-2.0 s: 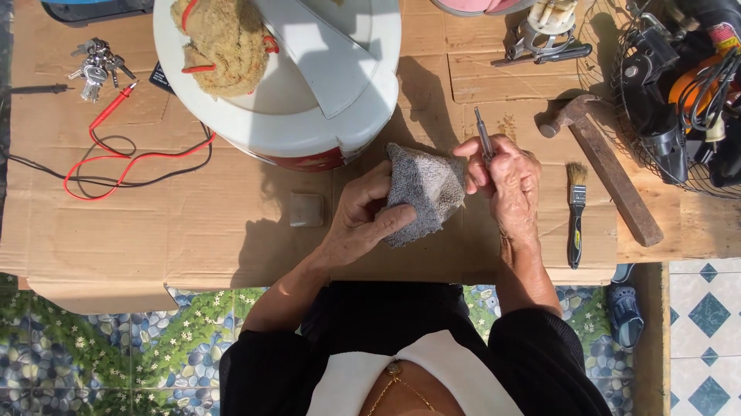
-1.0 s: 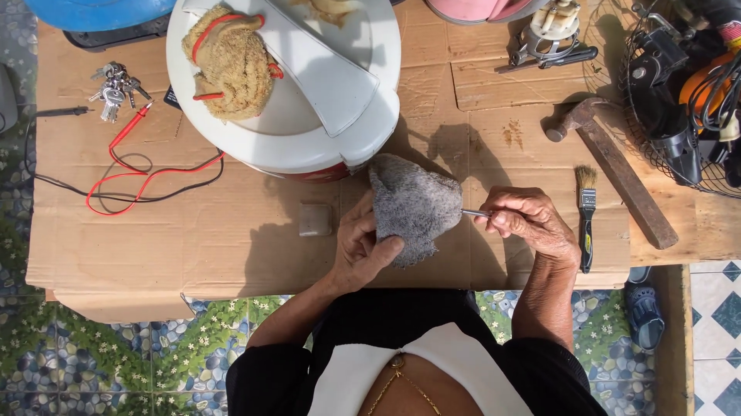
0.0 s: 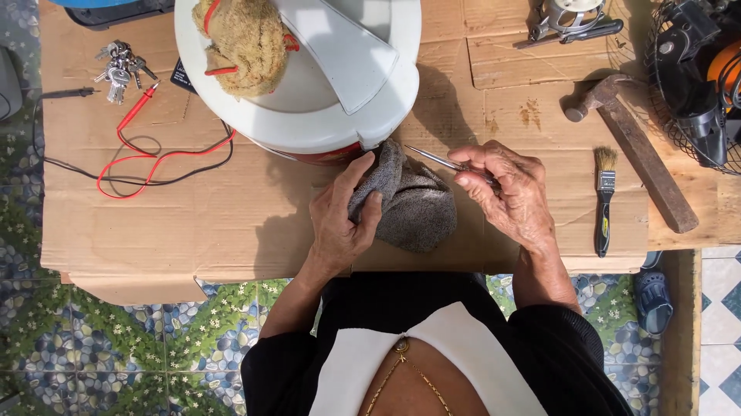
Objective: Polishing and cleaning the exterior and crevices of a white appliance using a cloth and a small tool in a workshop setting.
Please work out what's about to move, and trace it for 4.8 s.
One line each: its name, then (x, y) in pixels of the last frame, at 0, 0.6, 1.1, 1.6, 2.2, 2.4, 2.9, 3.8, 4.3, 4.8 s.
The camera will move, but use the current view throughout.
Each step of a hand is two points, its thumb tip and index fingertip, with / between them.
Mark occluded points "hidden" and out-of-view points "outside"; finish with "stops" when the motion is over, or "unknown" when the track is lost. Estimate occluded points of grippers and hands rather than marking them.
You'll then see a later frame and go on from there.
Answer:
gray cloth: (408, 202) (415, 204) (418, 202) (419, 202) (417, 202) (419, 201) (422, 199) (425, 205) stops
small clear-handled screwdriver: (457, 169) (457, 164) (458, 160) (457, 157) (454, 151) (453, 150) (448, 150) (453, 161) stops
left hand: (374, 190)/(370, 153) (379, 176)/(389, 149) (381, 179)/(387, 149) (382, 180)/(388, 149) (383, 180)/(387, 150) (382, 179)/(388, 148) (387, 175)/(389, 143) (394, 176)/(392, 150) stops
right hand: (454, 178)/(453, 159) (449, 165)/(449, 153) (453, 163)/(453, 155) (458, 159)/(456, 155) (457, 158)/(454, 154) (456, 156)/(454, 152) (451, 158)/(449, 154) (457, 166)/(455, 163) stops

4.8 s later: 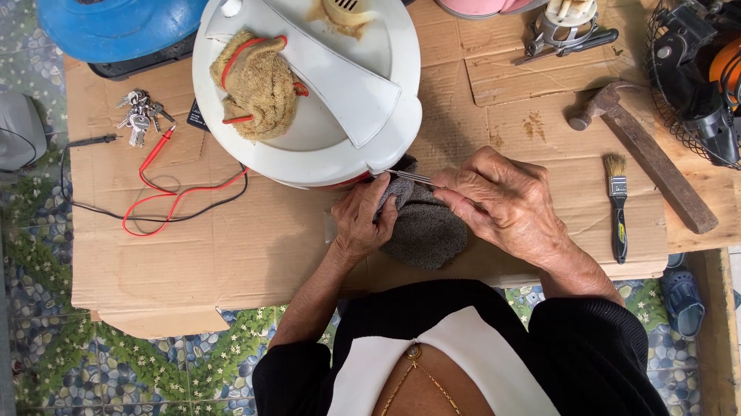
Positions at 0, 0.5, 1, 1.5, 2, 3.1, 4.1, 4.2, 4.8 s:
small clear-handled screwdriver: (437, 183) (447, 177) (437, 182) (439, 185) (440, 182) (437, 184) (448, 193) (446, 192) (457, 189)
right hand: (442, 185)/(438, 181) (457, 181)/(450, 177) (448, 185)/(442, 183) (450, 186)/(445, 186) (453, 183)/(447, 184) (452, 186)/(442, 181) (442, 195)/(446, 185) (442, 195)/(444, 186) (451, 188)/(454, 180)

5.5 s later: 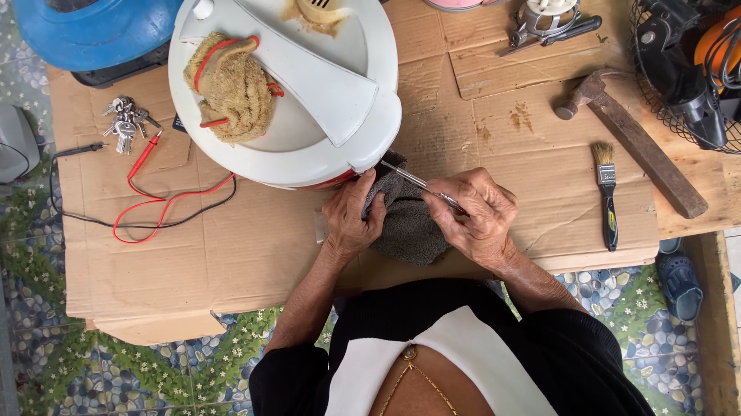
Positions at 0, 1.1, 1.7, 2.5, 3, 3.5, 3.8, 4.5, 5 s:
gray cloth: (405, 217) (406, 218) (367, 208) (385, 214) (379, 214) (382, 211) (386, 209) (393, 205) (394, 209)
small clear-handled screwdriver: (431, 190) (431, 207) (493, 165) (460, 175) (410, 180) (407, 162) (386, 169) (418, 174) (419, 184)
left hand: (378, 191)/(373, 168) (388, 224)/(397, 217) (340, 175)/(352, 169) (368, 193)/(377, 186) (353, 197)/(346, 177) (357, 198)/(354, 179) (361, 188)/(357, 179) (375, 197)/(378, 177) (377, 198)/(382, 177)
right hand: (426, 189)/(428, 182) (427, 213)/(423, 209) (489, 172)/(500, 160) (453, 180)/(461, 169) (405, 182)/(408, 177) (407, 164)/(403, 158) (410, 196)/(387, 172) (397, 182)/(395, 181) (394, 190)/(392, 192)

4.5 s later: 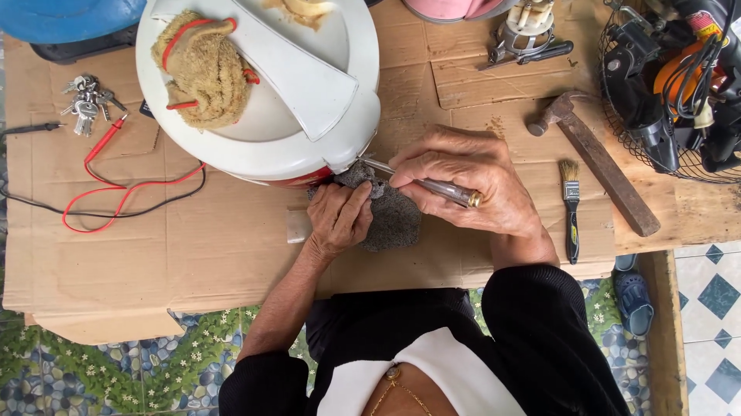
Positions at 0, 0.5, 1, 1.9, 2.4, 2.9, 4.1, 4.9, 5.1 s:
small clear-handled screwdriver: (424, 183) (425, 193) (425, 179) (414, 185) (416, 184) (407, 186) (414, 189) (411, 191) (415, 183)
right hand: (402, 189)/(400, 188) (399, 198)/(397, 199) (402, 186)/(403, 186) (394, 188)/(394, 194) (398, 191)/(397, 197) (388, 193)/(385, 198) (392, 194)/(390, 199) (390, 195)/(387, 197) (393, 186)/(390, 192)

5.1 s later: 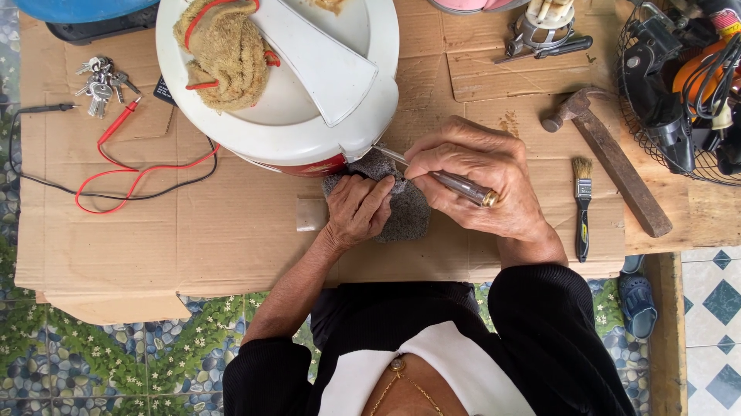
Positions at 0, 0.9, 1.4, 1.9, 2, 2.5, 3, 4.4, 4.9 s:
gray cloth: (398, 203) (398, 203) (404, 204) (399, 197) (397, 195) (398, 198) (394, 185) (398, 200) (389, 219)
small clear-handled screwdriver: (437, 172) (459, 169) (491, 163) (500, 153) (505, 154) (494, 160) (499, 156) (520, 151) (433, 219)
left hand: (384, 195)/(395, 174) (384, 196)/(395, 177) (372, 196)/(384, 189) (378, 162)/(388, 159) (377, 167)/(389, 164) (372, 169)/(389, 165) (375, 128)/(391, 132) (384, 152)/(395, 156) (414, 246)/(375, 181)
right hand: (413, 175)/(411, 180) (432, 171)/(434, 176) (463, 169)/(467, 168) (469, 160)/(477, 147) (471, 162)/(478, 149) (465, 158)/(468, 156) (466, 162)/(473, 152) (491, 160)/(501, 148) (405, 228)/(407, 201)

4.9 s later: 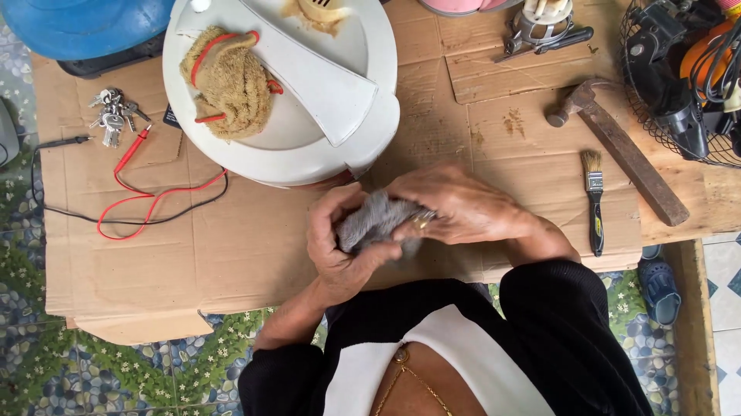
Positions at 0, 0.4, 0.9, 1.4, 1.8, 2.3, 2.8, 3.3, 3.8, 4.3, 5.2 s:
gray cloth: (379, 222) (438, 187) (384, 173) (375, 151) (382, 163) (378, 181) (381, 179) (367, 185) (440, 214) (394, 266) (293, 220)
small clear-handled screwdriver: (421, 218) (499, 170) (470, 137) (432, 122) (439, 121) (479, 123) (413, 232) (305, 231) (325, 215) (284, 216) (260, 247)
small clear plastic cup: (310, 220) (310, 220) (310, 220) (310, 220) (310, 220) (310, 220) (310, 220) (310, 220) (310, 220) (310, 220) (245, 246)
left hand: (404, 246)/(362, 187) (407, 252)/(399, 231) (389, 168)/(361, 190) (371, 140)/(360, 148) (357, 152)/(363, 146) (387, 210)/(379, 187) (390, 220)/(375, 193) (303, 232)/(304, 217) (320, 219)/(318, 211) (293, 226)/(283, 210) (276, 254)/(241, 240)
right hand: (394, 229)/(396, 204) (457, 175)/(468, 121) (419, 145)/(424, 125) (393, 137)/(396, 122) (397, 130)/(401, 119) (433, 123)/(433, 118) (388, 268)/(385, 232) (354, 257)/(350, 205) (436, 251)/(421, 236) (428, 290)/(419, 278) (312, 228)/(303, 226)

